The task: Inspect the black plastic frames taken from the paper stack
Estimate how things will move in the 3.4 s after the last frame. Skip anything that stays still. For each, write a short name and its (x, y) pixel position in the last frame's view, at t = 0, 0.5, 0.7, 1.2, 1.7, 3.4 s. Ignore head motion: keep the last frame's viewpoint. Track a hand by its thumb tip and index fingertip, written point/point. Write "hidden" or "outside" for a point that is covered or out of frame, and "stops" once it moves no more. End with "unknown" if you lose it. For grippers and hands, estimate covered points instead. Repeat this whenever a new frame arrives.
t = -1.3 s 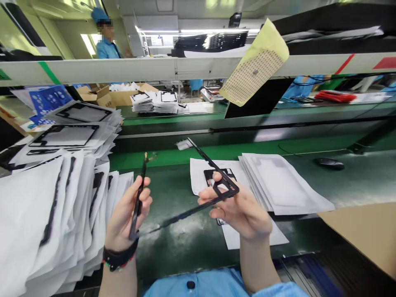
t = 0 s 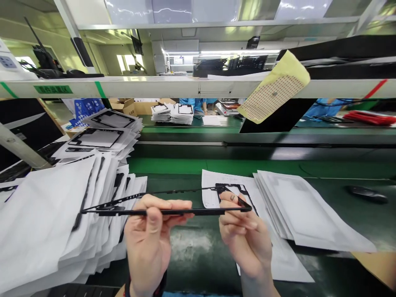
black plastic frame: (173, 204) (184, 203) (190, 211) (193, 192) (191, 192) hidden
left hand: (157, 207)/(167, 203) (126, 179)/(134, 212) (147, 172)/(149, 201) (147, 171)/(167, 162) (149, 173)/(170, 165) unknown
right hand: (240, 199)/(232, 200) (245, 204)/(216, 213) (239, 194)/(211, 191) (216, 184)/(210, 180) (221, 181)/(211, 172) (141, 189)/(127, 196)

